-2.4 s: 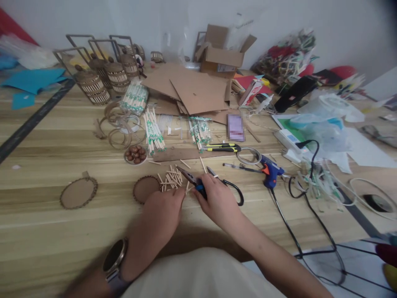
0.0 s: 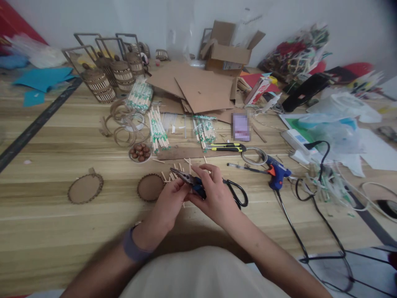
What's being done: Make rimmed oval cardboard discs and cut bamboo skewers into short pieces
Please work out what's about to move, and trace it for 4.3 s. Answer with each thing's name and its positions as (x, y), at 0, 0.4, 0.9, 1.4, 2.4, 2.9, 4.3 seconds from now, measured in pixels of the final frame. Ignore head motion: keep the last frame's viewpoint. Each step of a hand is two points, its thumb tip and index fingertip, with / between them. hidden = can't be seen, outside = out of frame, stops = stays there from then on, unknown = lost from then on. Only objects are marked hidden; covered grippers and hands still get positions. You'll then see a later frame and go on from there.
blue-handled pliers: (195, 182) (221, 197) (213, 199) (212, 199) (208, 201) (209, 201) (212, 181)
bunch of short bamboo sticks: (187, 189) (186, 187) (194, 198) (195, 200) (191, 199) (193, 198) (187, 199)
left hand: (198, 181)/(197, 187) (196, 186)/(195, 189) (204, 198)/(202, 208) (205, 201)/(202, 212) (200, 195)/(198, 213) (201, 195)/(198, 213) (191, 198)/(190, 214)
right hand: (190, 193)/(190, 167) (213, 207)/(212, 205) (211, 217)/(206, 210) (211, 218)/(207, 212) (208, 220)/(200, 209) (209, 219)/(204, 211) (198, 189)/(210, 194)

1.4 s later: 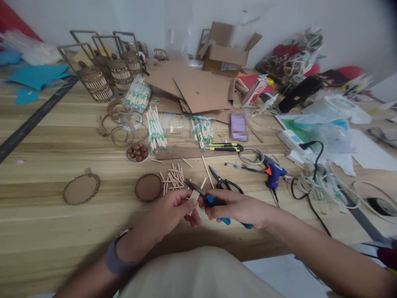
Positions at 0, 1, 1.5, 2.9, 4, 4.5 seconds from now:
blue-handled pliers: (210, 199) (206, 200) (207, 200) (210, 181) (203, 182) (205, 181)
bunch of short bamboo sticks: (193, 199) (190, 199) (191, 198) (185, 199) (185, 191) (178, 187)
left hand: (203, 201)/(200, 211) (199, 195)/(196, 212) (199, 195)/(196, 212) (189, 198)/(188, 213) (194, 191)/(192, 200) (186, 184)/(186, 195)
right hand: (209, 217)/(205, 211) (207, 219)/(198, 209) (207, 218)/(202, 210) (197, 189)/(208, 193) (188, 198)/(192, 180) (196, 188)/(199, 180)

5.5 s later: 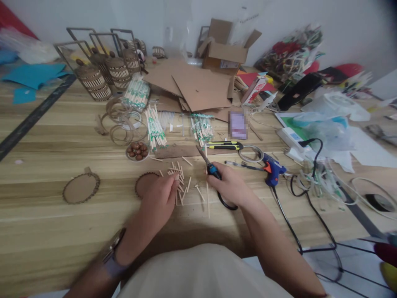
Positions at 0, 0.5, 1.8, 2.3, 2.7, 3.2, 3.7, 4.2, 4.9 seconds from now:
blue-handled pliers: (212, 169) (210, 164) (197, 195) (199, 192) (208, 201) (204, 202) stops
long bamboo skewer: (207, 182) (198, 180) (182, 161) (172, 154) (193, 169) (201, 177) stops
left hand: (177, 181)/(181, 176) (200, 194)/(205, 201) (194, 183)/(194, 191) (185, 178)/(185, 184) (192, 194)/(194, 203) (197, 201)/(199, 213) (198, 201)/(199, 213) (197, 201)/(200, 212) (196, 194)/(191, 219)
right hand: (209, 177)/(205, 177) (200, 169)/(203, 171) (192, 195)/(189, 197) (202, 216)/(193, 200) (216, 221)/(200, 209) (216, 223)/(196, 212) (214, 224)/(198, 212) (212, 221)/(203, 214) (213, 226)/(199, 213)

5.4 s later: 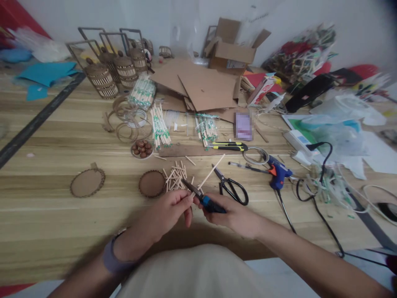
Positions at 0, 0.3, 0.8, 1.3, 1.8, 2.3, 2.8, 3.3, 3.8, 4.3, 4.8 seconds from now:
blue-handled pliers: (206, 201) (211, 193) (201, 180) (196, 177) (210, 179) (196, 184) (194, 181) (210, 184) (211, 202) stops
long bamboo skewer: (208, 177) (189, 153) (221, 169) (222, 169) (216, 173) (203, 178) (186, 168) (186, 168) (202, 180) stops
left hand: (197, 195)/(197, 210) (179, 179)/(182, 189) (177, 192)/(182, 192) (175, 189)/(179, 190) (187, 181)/(184, 194) (198, 189)/(195, 200) (195, 180)/(191, 187) (191, 181)/(192, 188) (198, 196)/(198, 210) (200, 198)/(202, 212) (199, 197)/(201, 214)
right hand: (209, 219)/(199, 210) (206, 203)/(204, 203) (198, 183)/(197, 181) (196, 180)/(197, 179) (202, 183)/(202, 186) (194, 190)/(186, 178) (187, 192)/(190, 167) (197, 195)/(200, 185) (210, 221)/(205, 213) (206, 220)/(199, 211) (208, 219)/(202, 213)

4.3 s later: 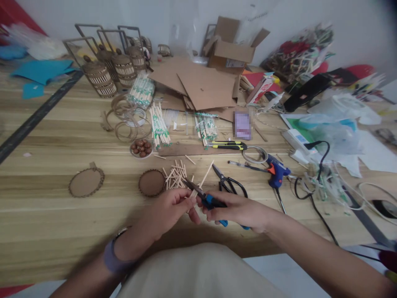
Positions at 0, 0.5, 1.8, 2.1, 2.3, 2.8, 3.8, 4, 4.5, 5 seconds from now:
blue-handled pliers: (208, 199) (208, 200) (207, 198) (214, 187) (203, 183) (197, 178) (197, 187) (204, 177) (195, 180) (225, 201)
long bamboo skewer: (203, 181) (203, 181) (199, 168) (200, 172) (195, 186) (194, 188) (190, 193) (188, 183) (191, 175) (195, 184)
left hand: (200, 196)/(202, 211) (199, 196)/(201, 212) (189, 184)/(190, 198) (185, 189)/(181, 203) (184, 193)/(187, 201) (176, 191)/(179, 193) (202, 194)/(194, 204) (196, 181)/(191, 192) (198, 185)/(195, 189) (199, 191)/(198, 196)
right hand: (206, 219)/(199, 209) (208, 217)/(202, 212) (204, 212)/(200, 207) (208, 191)/(204, 185) (201, 187)/(199, 182) (196, 180)/(199, 180) (199, 193)/(186, 180) (192, 187)/(194, 164) (187, 194)/(190, 166) (220, 211)/(218, 211)

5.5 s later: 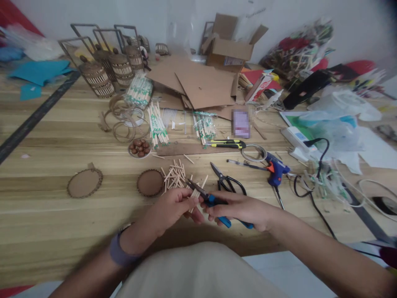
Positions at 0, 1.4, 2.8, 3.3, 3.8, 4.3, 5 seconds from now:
blue-handled pliers: (211, 199) (210, 200) (208, 199) (208, 198) (204, 185) (198, 182) (199, 181)
long bamboo skewer: (198, 193) (200, 194) (198, 191) (200, 189) hidden hidden (190, 191)
left hand: (205, 197)/(202, 210) (202, 196)/(201, 211) (202, 192)/(199, 206) (199, 191)/(196, 205) (186, 197)/(186, 203) (177, 194)/(180, 195) (199, 189)/(193, 198)
right hand: (207, 214)/(203, 211) (204, 216)/(202, 210) (203, 215)/(200, 206) (201, 212)/(201, 207) (201, 189)/(199, 185) (198, 184)/(199, 184) (192, 190)/(192, 179)

